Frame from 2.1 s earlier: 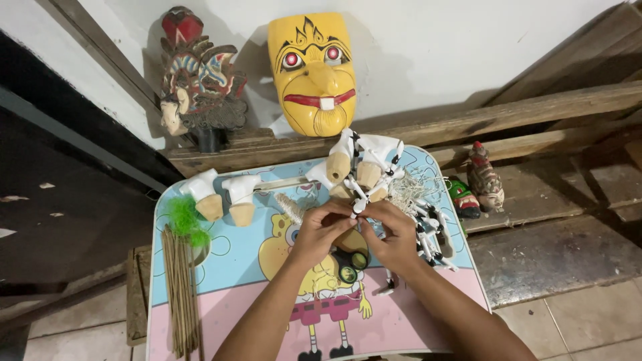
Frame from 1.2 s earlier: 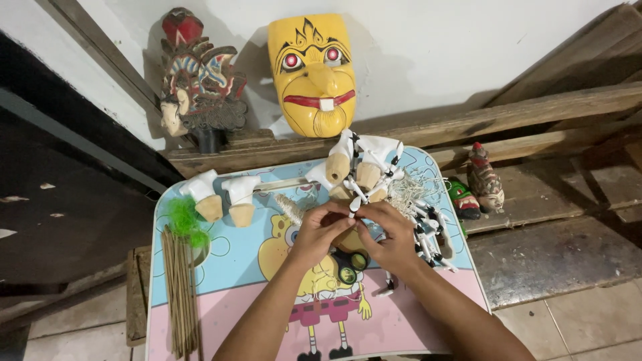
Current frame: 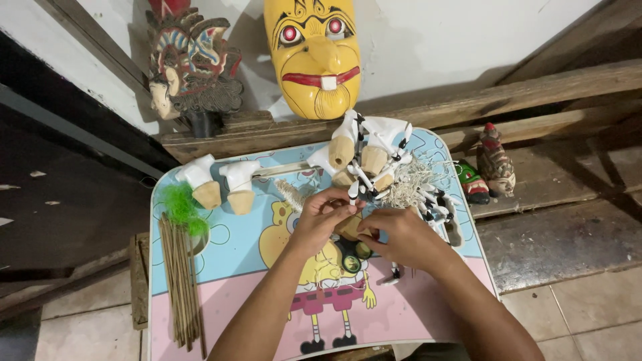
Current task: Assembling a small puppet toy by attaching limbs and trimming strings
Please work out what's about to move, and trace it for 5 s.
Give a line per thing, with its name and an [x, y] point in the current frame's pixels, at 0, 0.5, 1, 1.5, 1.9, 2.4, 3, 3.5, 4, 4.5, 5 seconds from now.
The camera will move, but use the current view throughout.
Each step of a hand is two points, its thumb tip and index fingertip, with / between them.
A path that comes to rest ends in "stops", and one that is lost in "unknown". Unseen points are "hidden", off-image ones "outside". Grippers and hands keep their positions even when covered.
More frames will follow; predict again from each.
white jointed puppet arm with black bands and string: [353, 197] [350, 194] [349, 192] [350, 192] [350, 190] [352, 190] [365, 200] [382, 210] [344, 231] [338, 236] [337, 237]
left hand: [361, 210]/[356, 199] [358, 209]/[354, 200] [356, 207]/[354, 197] [355, 204]/[352, 197] [356, 205]/[352, 195] [357, 204]/[355, 194] [362, 214]/[359, 205] [360, 208]/[361, 200] [354, 203]/[356, 196] [356, 199]/[358, 189] [346, 195]/[355, 193]
right hand: [363, 237]/[361, 233] [356, 233]/[350, 229] [353, 236]/[345, 231] [353, 237]/[353, 239] [351, 236]/[353, 233] [376, 227]/[372, 231] [384, 221]/[388, 199] [402, 220]/[405, 205] [358, 259]/[341, 252] [395, 226]/[371, 219] [367, 219]/[363, 213]

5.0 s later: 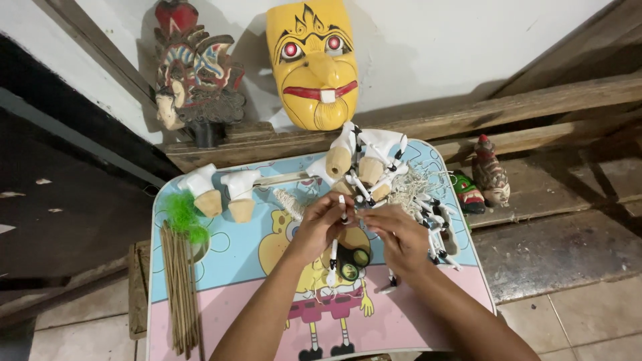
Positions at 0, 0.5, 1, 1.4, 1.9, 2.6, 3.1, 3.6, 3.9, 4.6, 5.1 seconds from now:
left hand: [344, 203]/[352, 201] [341, 202]/[351, 202] [341, 202]/[351, 203] [342, 203]/[352, 203] [342, 203]/[351, 202] [360, 221]/[366, 214] [352, 220]/[358, 207] [348, 215]/[356, 203] [347, 214]/[354, 204] [356, 224]/[363, 214] [359, 231]/[364, 221]
right hand: [363, 226]/[360, 221] [411, 216]/[395, 236] [408, 207]/[408, 220] [396, 208]/[382, 217] [400, 197]/[396, 182] [398, 209]/[403, 212] [361, 214]/[367, 210] [360, 222]/[365, 224] [355, 236]/[363, 238] [370, 213]/[364, 202] [364, 217]/[362, 204]

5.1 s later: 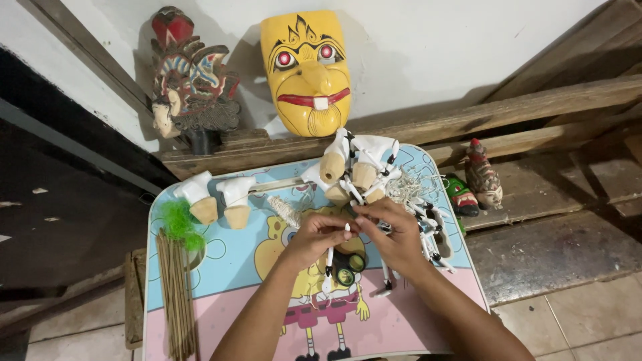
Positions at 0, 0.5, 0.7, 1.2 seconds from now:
right hand: [357, 220]/[355, 208] [369, 212]/[362, 219] [356, 222]/[354, 225] [354, 223]/[354, 227]

